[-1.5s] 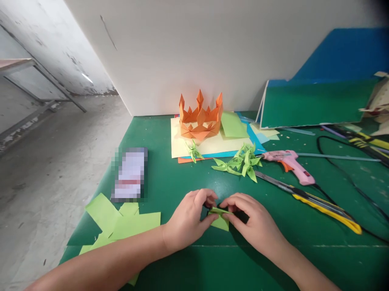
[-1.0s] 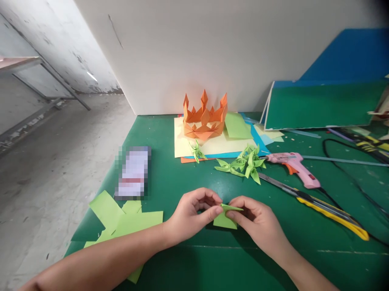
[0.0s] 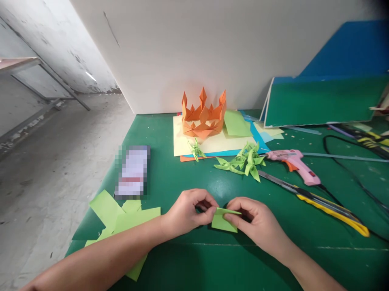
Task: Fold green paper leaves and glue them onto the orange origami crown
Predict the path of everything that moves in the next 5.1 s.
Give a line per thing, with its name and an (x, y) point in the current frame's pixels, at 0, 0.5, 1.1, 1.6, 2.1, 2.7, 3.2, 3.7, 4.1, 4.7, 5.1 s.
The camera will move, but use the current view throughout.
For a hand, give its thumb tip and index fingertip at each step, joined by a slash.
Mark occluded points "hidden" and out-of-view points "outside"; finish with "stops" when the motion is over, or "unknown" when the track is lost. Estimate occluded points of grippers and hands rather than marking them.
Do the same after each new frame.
folded light green paper: (225, 219) (225, 220) (222, 215) (223, 212) (222, 231) (220, 204) (216, 206) (224, 203) (225, 205) (220, 198) (216, 203)
left hand: (215, 210)/(216, 211) (221, 211)/(218, 215) (219, 197)/(215, 202) (228, 208)/(212, 210) (223, 207)/(212, 221) (218, 189)/(214, 200) (216, 188)/(214, 200) (226, 208)/(221, 193) (226, 212)/(221, 201) (212, 198)/(210, 190) (212, 200)/(212, 190)
right hand: (224, 213)/(229, 220) (223, 214)/(229, 222) (223, 209)/(230, 217) (223, 202)/(227, 209) (224, 212)/(235, 225) (234, 211)/(231, 201) (228, 211)/(219, 196) (243, 196)/(235, 186) (236, 200)/(231, 178) (236, 201)/(235, 193) (230, 209)/(224, 203)

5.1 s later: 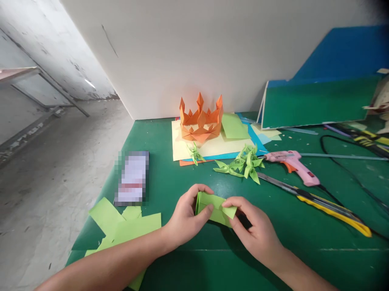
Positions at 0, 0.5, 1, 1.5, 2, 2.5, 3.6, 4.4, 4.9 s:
left hand: (211, 206)/(211, 196) (209, 204)/(215, 195) (210, 206)/(213, 193) (211, 208)/(213, 195) (210, 204)/(209, 193) (210, 204)/(208, 193) (216, 210)/(215, 201) (215, 210)/(212, 204) (214, 212)/(211, 202)
right hand: (230, 214)/(223, 208) (230, 215)/(224, 213) (228, 216)/(218, 212) (225, 211)/(222, 210) (227, 213)/(221, 208) (224, 211)/(221, 211) (224, 206)/(225, 210) (223, 208)/(223, 210) (221, 211)/(221, 197)

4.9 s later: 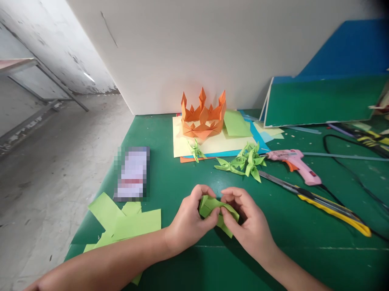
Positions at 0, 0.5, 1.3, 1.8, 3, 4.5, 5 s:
folded light green paper: (219, 213) (220, 210) (220, 212) (219, 213) (213, 204) (208, 197) (209, 198)
left hand: (216, 210)/(213, 199) (215, 205)/(215, 203) (217, 208)/(214, 204) (215, 208)/(213, 205) (209, 200)/(205, 197) (210, 197)/(206, 191) (208, 199)/(207, 192)
right hand: (223, 209)/(223, 194) (227, 206)/(226, 201) (225, 206)/(226, 206) (224, 207)/(224, 206) (226, 212)/(229, 198) (225, 210)/(217, 209) (223, 211)/(217, 212)

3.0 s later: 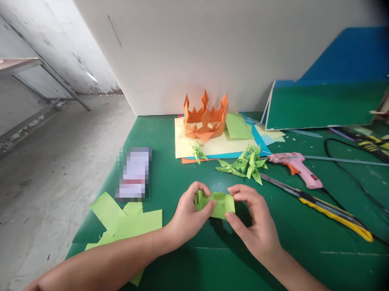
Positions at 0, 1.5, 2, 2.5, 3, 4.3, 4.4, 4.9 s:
left hand: (212, 201)/(208, 198) (213, 198)/(209, 192) (211, 200)/(210, 193) (212, 199)/(211, 193) (213, 200)/(211, 193) (214, 207)/(215, 194) (214, 208)/(215, 195) (212, 202)/(212, 191)
right hand: (230, 213)/(232, 199) (228, 211)/(220, 210) (226, 213)/(220, 213) (225, 211)/(220, 213) (225, 212)/(219, 213) (226, 210)/(223, 213) (225, 210)/(224, 215) (229, 204)/(220, 203)

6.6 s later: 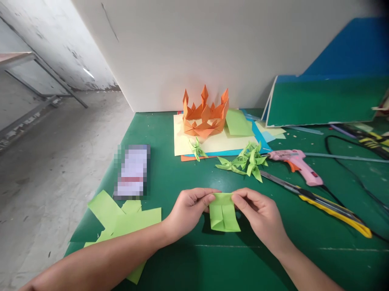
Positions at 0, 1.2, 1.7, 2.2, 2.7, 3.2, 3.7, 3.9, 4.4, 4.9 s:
folded light green paper: (224, 212) (226, 218) (232, 211) (231, 201) (223, 211) (221, 203) (220, 202) (221, 200) (220, 202) (221, 204)
left hand: (219, 194)/(223, 194) (225, 203)/(218, 205) (225, 205)/(219, 198) (215, 199)/(221, 196) (217, 200)/(220, 200) (214, 198)/(223, 193) (219, 198)/(217, 193) (218, 196)/(216, 189) (217, 198)/(218, 192) (218, 203)/(222, 196)
right hand: (233, 197)/(231, 204) (233, 198)/(228, 198) (241, 191)/(237, 189) (252, 183)/(255, 179) (227, 206)/(230, 192) (230, 212)/(228, 198) (227, 210)/(224, 203) (230, 206)/(227, 197) (230, 208)/(226, 202) (229, 203)/(227, 203)

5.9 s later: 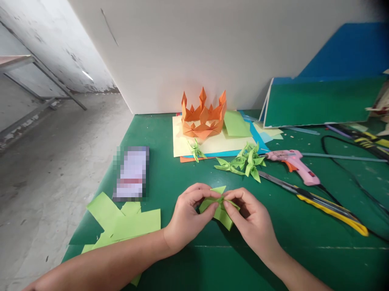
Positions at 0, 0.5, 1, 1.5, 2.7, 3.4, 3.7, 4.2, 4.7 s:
folded light green paper: (220, 206) (219, 204) (219, 205) (220, 208) (221, 214) (222, 213) (216, 203) (211, 197) (210, 198)
left hand: (216, 203)/(221, 198) (214, 201)/(219, 197) (216, 202)/(219, 198) (218, 204)/(222, 199) (217, 209)/(225, 205) (220, 211)/(217, 189) (217, 198)/(214, 189) (213, 190)/(207, 191) (209, 189)/(208, 188)
right hand: (227, 203)/(226, 204) (228, 207)/(225, 203) (225, 204)/(224, 203) (224, 202)/(226, 203) (223, 210)/(229, 196) (229, 208)/(234, 196) (226, 211)/(229, 197) (226, 207)/(222, 200) (224, 210)/(218, 212)

